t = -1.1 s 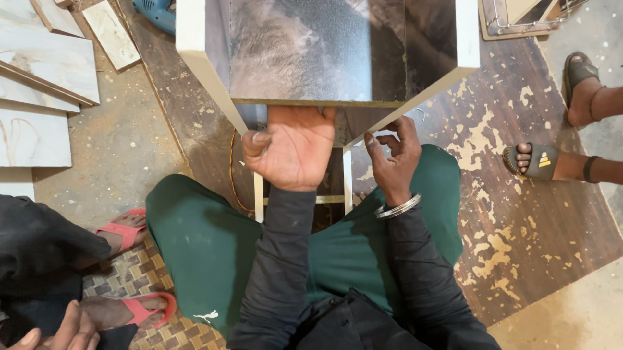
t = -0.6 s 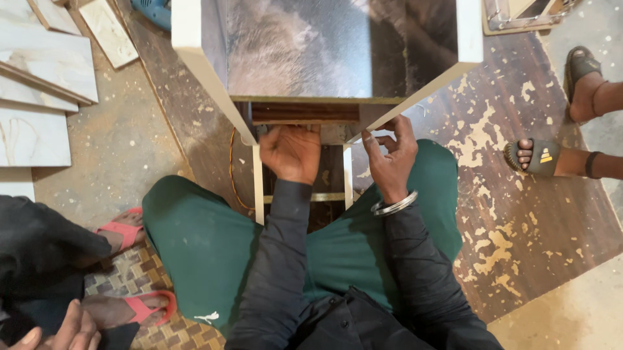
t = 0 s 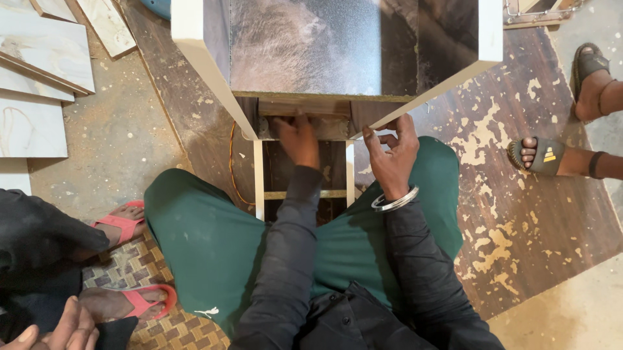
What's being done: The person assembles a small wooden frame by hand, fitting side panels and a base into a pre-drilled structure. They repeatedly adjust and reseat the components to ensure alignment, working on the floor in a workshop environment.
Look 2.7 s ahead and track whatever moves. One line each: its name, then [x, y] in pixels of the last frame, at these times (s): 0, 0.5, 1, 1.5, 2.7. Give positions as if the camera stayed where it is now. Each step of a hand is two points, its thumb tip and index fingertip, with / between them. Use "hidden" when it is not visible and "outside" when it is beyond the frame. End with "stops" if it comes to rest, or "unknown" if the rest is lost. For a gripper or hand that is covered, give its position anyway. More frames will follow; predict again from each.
left hand: [296, 95]/[275, 96] [310, 116]/[302, 90] [307, 125]/[303, 101] [325, 179]/[317, 162] outside
right hand: [367, 128]/[379, 112] [348, 129]/[355, 121] [350, 150]/[355, 129] [357, 164]/[366, 158] outside

